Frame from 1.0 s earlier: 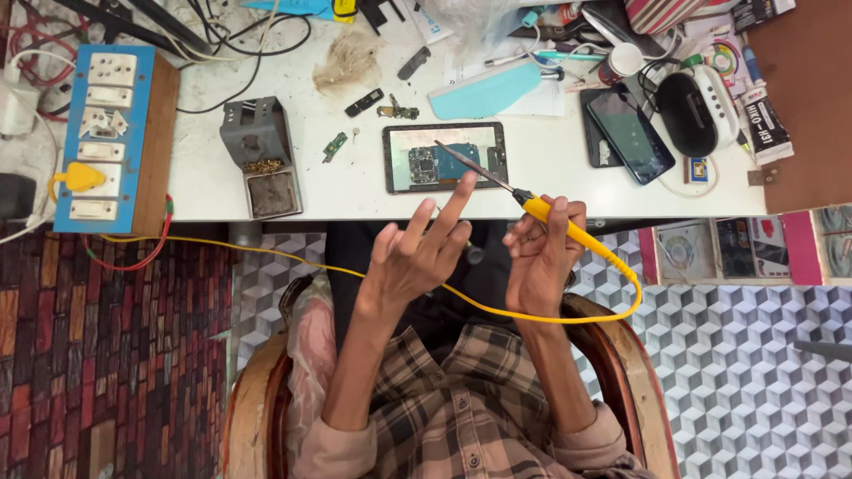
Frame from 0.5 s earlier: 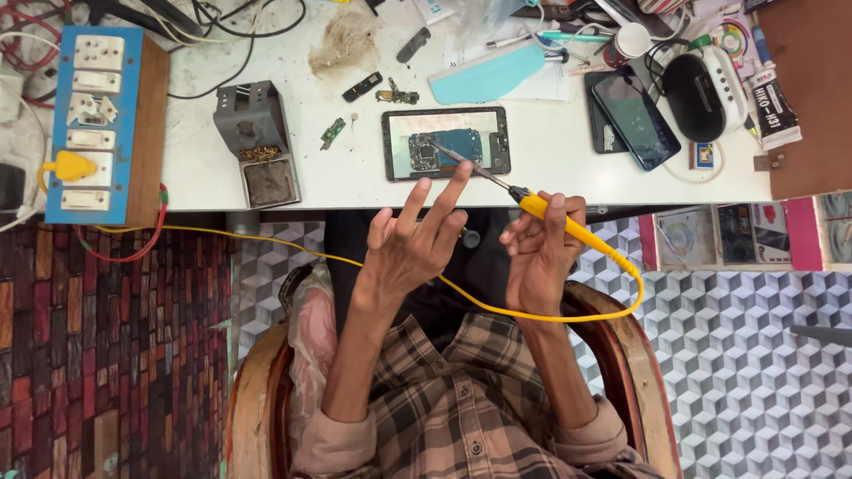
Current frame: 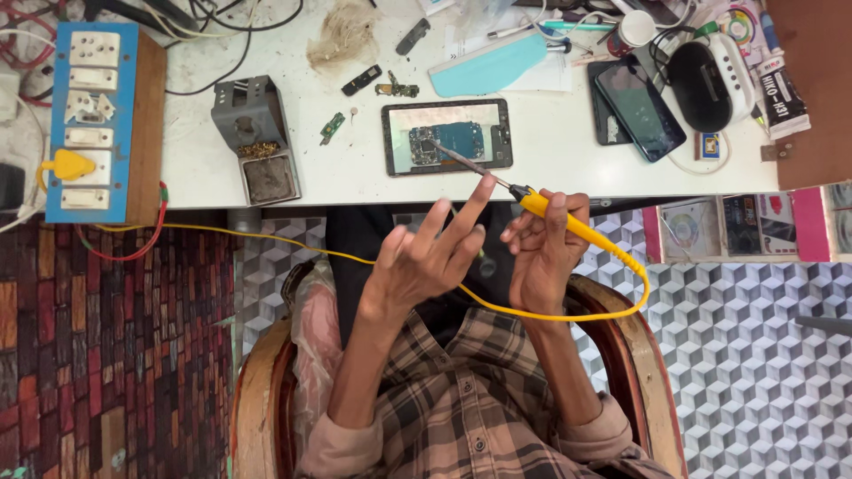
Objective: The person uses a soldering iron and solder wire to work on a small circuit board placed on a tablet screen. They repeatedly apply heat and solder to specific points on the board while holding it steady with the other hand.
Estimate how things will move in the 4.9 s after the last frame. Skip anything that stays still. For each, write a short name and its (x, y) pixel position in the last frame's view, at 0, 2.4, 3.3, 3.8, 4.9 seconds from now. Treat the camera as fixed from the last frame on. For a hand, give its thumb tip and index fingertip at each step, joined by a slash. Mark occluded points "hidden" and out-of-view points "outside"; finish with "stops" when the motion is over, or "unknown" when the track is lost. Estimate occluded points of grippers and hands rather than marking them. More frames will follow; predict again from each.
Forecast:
yellow soldering iron: (532, 202) hidden (517, 138) stops
small black and green screwdriver: (477, 258) (306, 132) (367, 133) (367, 134) (371, 119)
left hand: (477, 225)/(459, 224) (317, 133)/(328, 125) (370, 135)/(379, 130) (367, 147)/(379, 128) (377, 130)/(384, 119)
right hand: (565, 197)/(547, 203) outside (542, 118)/(525, 130) (537, 124)/(522, 135) (531, 119)/(523, 136)

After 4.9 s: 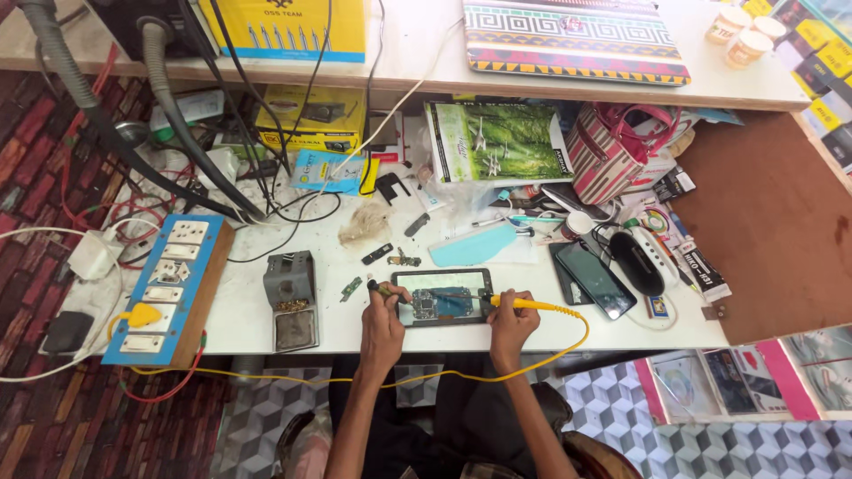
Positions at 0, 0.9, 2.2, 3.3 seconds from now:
left hand: (390, 299)/(396, 291) (394, 301)/(393, 278) (392, 299)/(377, 275) (391, 296)/(373, 275)
right hand: (509, 290)/(505, 303) (508, 290)/(503, 303) (531, 290)/(516, 290) (524, 286)/(513, 290)

